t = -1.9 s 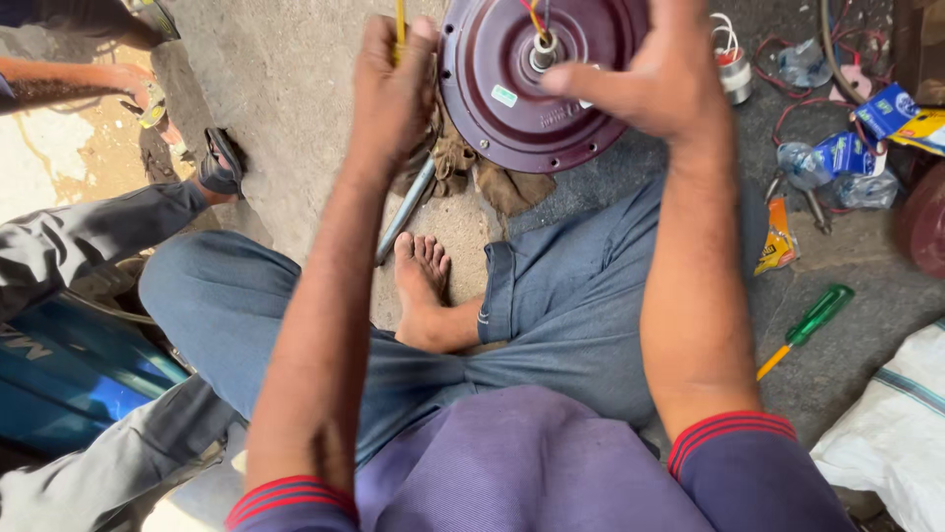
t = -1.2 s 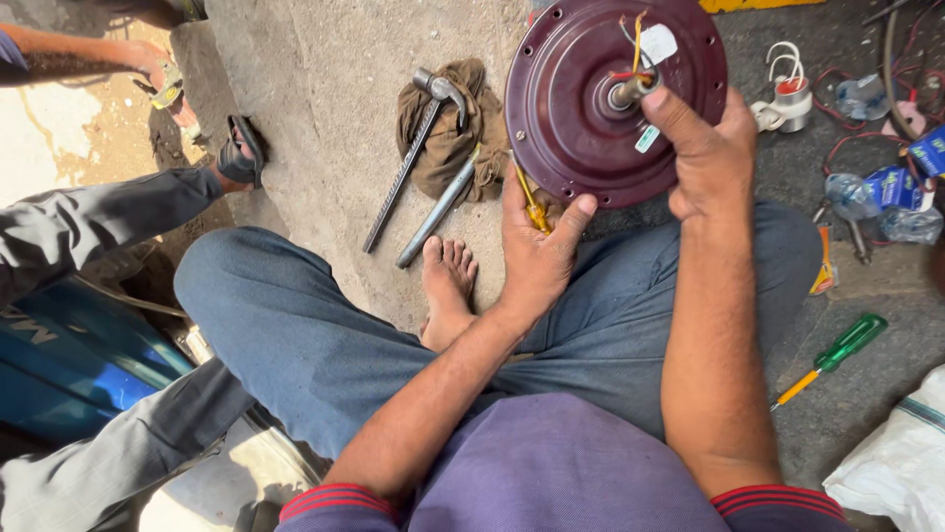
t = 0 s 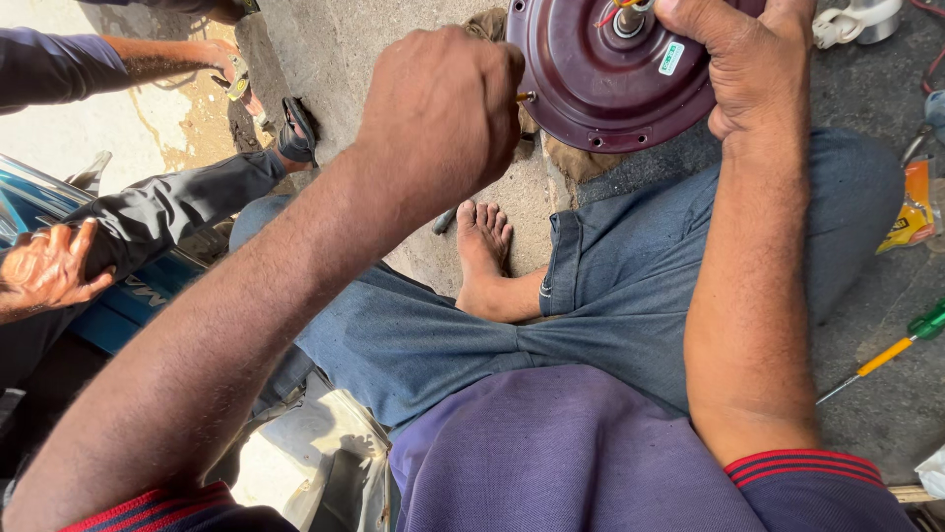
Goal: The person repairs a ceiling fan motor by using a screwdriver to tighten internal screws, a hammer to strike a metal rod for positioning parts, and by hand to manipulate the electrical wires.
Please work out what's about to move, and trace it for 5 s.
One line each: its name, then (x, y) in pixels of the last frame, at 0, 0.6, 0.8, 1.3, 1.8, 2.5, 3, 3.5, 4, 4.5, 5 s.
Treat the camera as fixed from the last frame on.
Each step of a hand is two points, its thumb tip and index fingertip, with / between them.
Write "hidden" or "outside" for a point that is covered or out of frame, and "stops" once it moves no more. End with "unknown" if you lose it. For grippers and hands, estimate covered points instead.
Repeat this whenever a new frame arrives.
maroon ceiling fan motor: (623, 44) (636, 46) (644, 45) (646, 34) (628, 34) (643, 23) (642, 23) (637, 28) (654, 38) (654, 52) (649, 36)
small yellow screwdriver: (520, 98) hidden hidden hidden (502, 47) (501, 41) (514, 14) (525, 8) hidden hidden hidden
left hand: (503, 91)/(483, 104) (526, 131)/(515, 102) (531, 132)/(502, 121) (455, 63)/(439, 62) (517, 61)/(496, 40) (476, 50)/(473, 35) (464, 18)/(451, 28) (477, 21)/(457, 17) (492, 64)/(472, 30) (503, 76)/(472, 64) (474, 53)/(469, 52)
right hand: (672, 14)/outside (684, 18)/outside (688, 18)/outside (689, 19)/outside outside (683, 11)/outside (683, 9)/outside (681, 9)/outside (696, 12)/outside (692, 31)/outside (688, 16)/outside

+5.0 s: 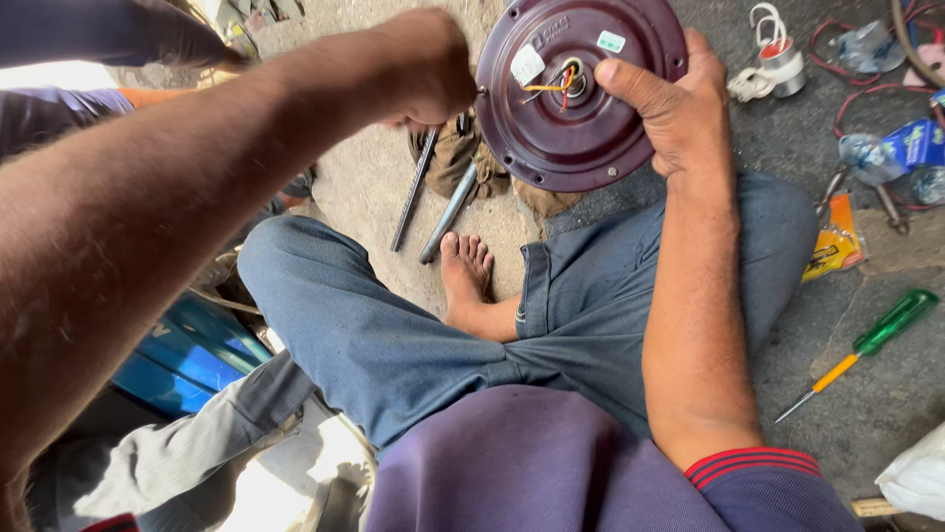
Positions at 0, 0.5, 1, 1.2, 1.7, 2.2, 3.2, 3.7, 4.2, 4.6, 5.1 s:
maroon ceiling fan motor: (582, 87) (591, 90) (563, 100) (559, 104) (545, 99) (528, 100) (545, 107) (566, 110) (573, 110) (564, 113) (554, 102)
small yellow screwdriver: hidden hidden (467, 122) (466, 130) (460, 128) (477, 165) (501, 231) stops
steel claw hammer: (418, 177) (418, 177) (418, 177) (418, 177) (418, 177) (418, 177) (430, 162) (412, 155) (424, 169) (407, 151) (420, 159)
left hand: (441, 96)/(438, 96) (469, 109)/(468, 113) (487, 125)/(482, 99) (486, 124)/(481, 97) (488, 124)/(483, 93) (490, 173)/(483, 164) (435, 174)/(429, 162) (434, 189)/(408, 140) (454, 206)/(468, 133) (430, 186)/(406, 136) (437, 158)/(426, 127)
right hand: (607, 72)/(636, 23) (618, 77)/(640, 31) (576, 105)/(595, 41) (541, 95)/(546, 59) (529, 96)/(538, 45) (542, 92)/(548, 53) (550, 111)/(589, 50) (615, 56)/(596, 80) (643, 51)/(620, 85) (603, 57)/(594, 78) outside/(601, 26)

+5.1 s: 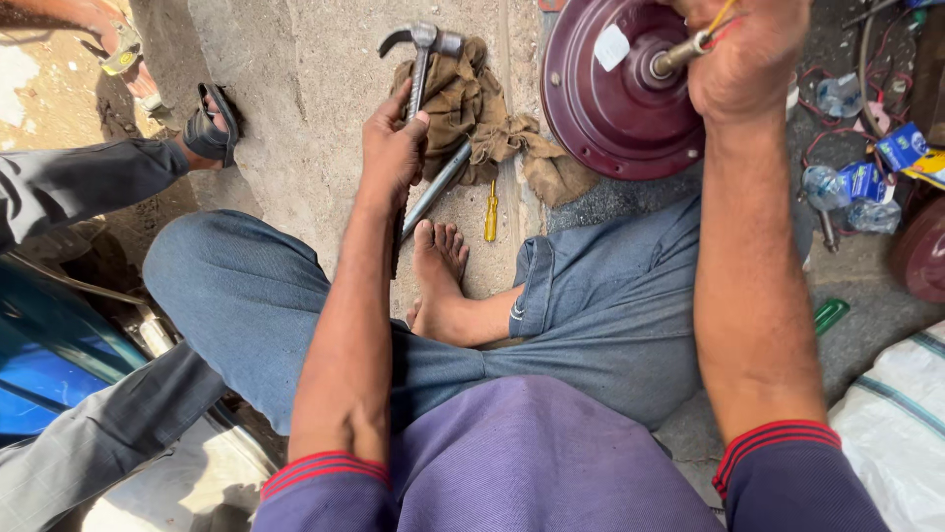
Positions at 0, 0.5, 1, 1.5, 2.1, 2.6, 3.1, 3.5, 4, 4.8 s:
maroon ceiling fan motor: (641, 78) (627, 48) (641, 48) (831, 77) (854, 72) (864, 117) (527, 191) (517, 183) (518, 188) (727, 250)
steel claw hammer: (412, 118) (411, 123) (395, 109) (616, 262) (575, 144) (395, 136) (374, 153) stops
left hand: (424, 119)/(409, 80) (421, 133)/(407, 96) (407, 115)/(391, 81) (556, 274)/(592, 233) (547, 170)/(567, 110) (413, 142)/(393, 103) (404, 153)/(499, 105) (416, 131)/(529, 98) (431, 120)/(542, 105) (562, 116)/(549, 105)
right hand: outside/(712, 3) outside (650, 23)/outside (757, 40)/outside (788, 19)/outside (814, 79)/outside (536, 210)/(565, 100) (536, 209)/(559, 165) (563, 222)/(555, 167) outside/(854, 320)

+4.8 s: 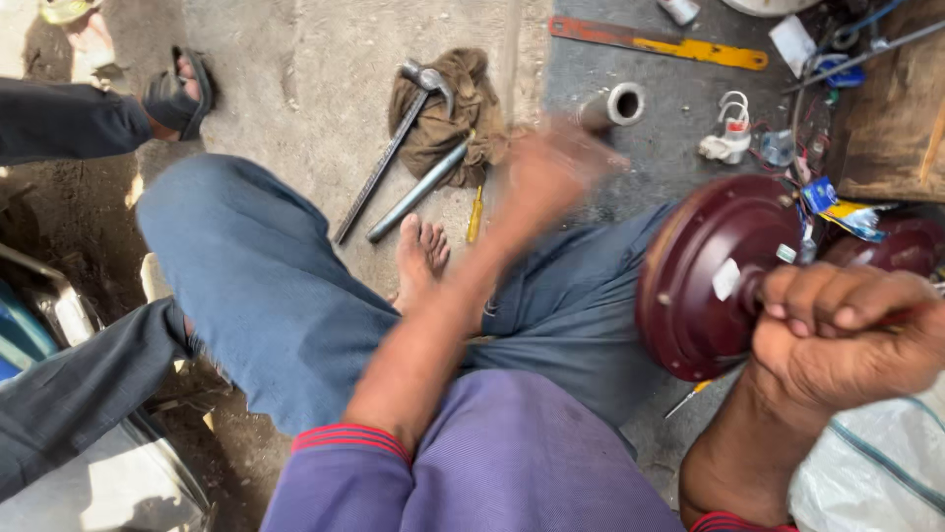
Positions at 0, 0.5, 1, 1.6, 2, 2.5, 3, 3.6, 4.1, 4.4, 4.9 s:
maroon ceiling fan motor: (723, 276) (729, 286) (745, 278) (722, 269) (704, 265) (710, 264) (696, 291) (721, 288) (716, 293) (706, 297) (709, 285)
steel claw hammer: (388, 151) (388, 96) (570, 384) (590, 189) (576, 176) (571, 171) (569, 191) (570, 247) (526, 129) (451, 93) (393, 136)
left hand: (564, 142)/(549, 130) (375, 111)/(362, 108) (556, 269)/(595, 244) (534, 213)/(552, 161) (535, 209)/(549, 153) (539, 206)/(549, 150) (543, 222)/(553, 168) (527, 274)/(542, 246) (495, 161)/(506, 106) (440, 107)/(447, 70) (404, 131)/(397, 124)
right hand: outside/(839, 342) outside/(846, 326) outside/(861, 304) (739, 283)/(749, 272) (713, 290)/(726, 268) (763, 329)/(788, 282) (701, 288)/(743, 233) (746, 282)/(749, 238) (822, 348)/(757, 346) (877, 347)/(781, 312) (851, 394)/(737, 323)

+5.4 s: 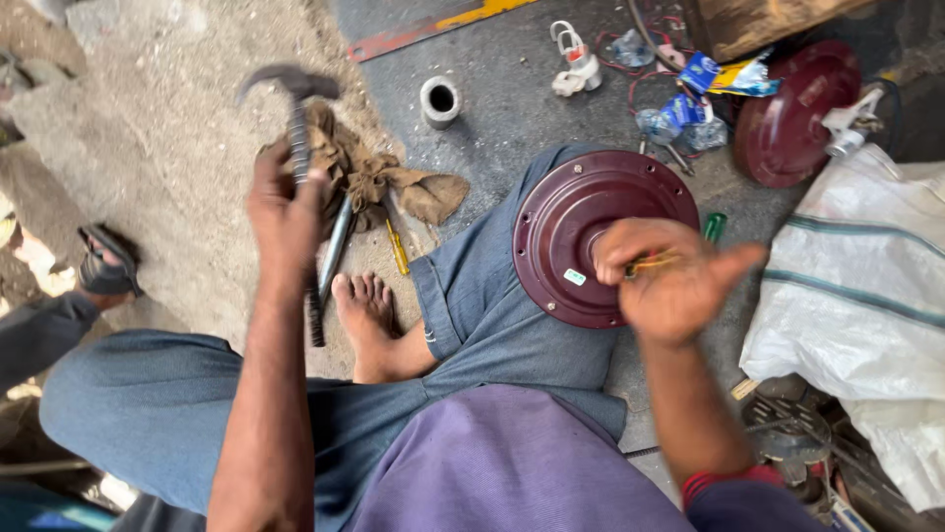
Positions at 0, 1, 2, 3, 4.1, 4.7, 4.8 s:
maroon ceiling fan motor: (605, 238) (602, 240) (582, 250) (594, 265) (544, 296) (443, 226) (441, 223)
small yellow screwdriver: (397, 245) (397, 245) (397, 245) hidden (536, 131) (239, 208) (258, 217)
steel claw hammer: (303, 185) (308, 165) (303, 232) stops
brown cloth rag: (354, 170) (354, 170) (354, 170) (354, 170) (425, 171) (476, 155) (476, 155)
left hand: (322, 178)/(301, 149) (326, 171)/(315, 125) (521, 224)/(520, 187) (395, 234)/(392, 246) (563, 160)/(557, 166) (251, 223)/(248, 228) (262, 240)/(250, 240)
right hand: (767, 276)/(631, 273) (831, 241)/(669, 224) (652, 256)/(646, 222) (568, 270)/(659, 181) (525, 308)/(560, 204) (421, 232)/(445, 149) (417, 229)/(439, 145)

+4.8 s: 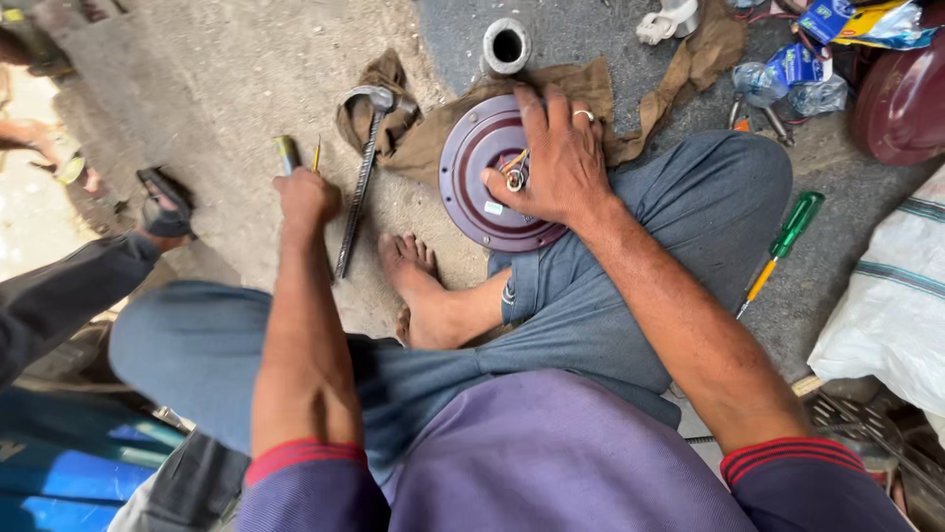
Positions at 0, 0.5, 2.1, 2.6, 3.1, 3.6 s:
small yellow screwdriver: (316, 158) (441, 128) (263, 127) (313, 129) (373, 131) (448, 134)
left hand: (320, 182)/(308, 182) (428, 149)/(416, 134) (262, 145)/(261, 118) unknown
right hand: (489, 179)/(522, 85) (488, 195)/(514, 100) (477, 196)/(499, 99) (485, 199)/(511, 102) stops

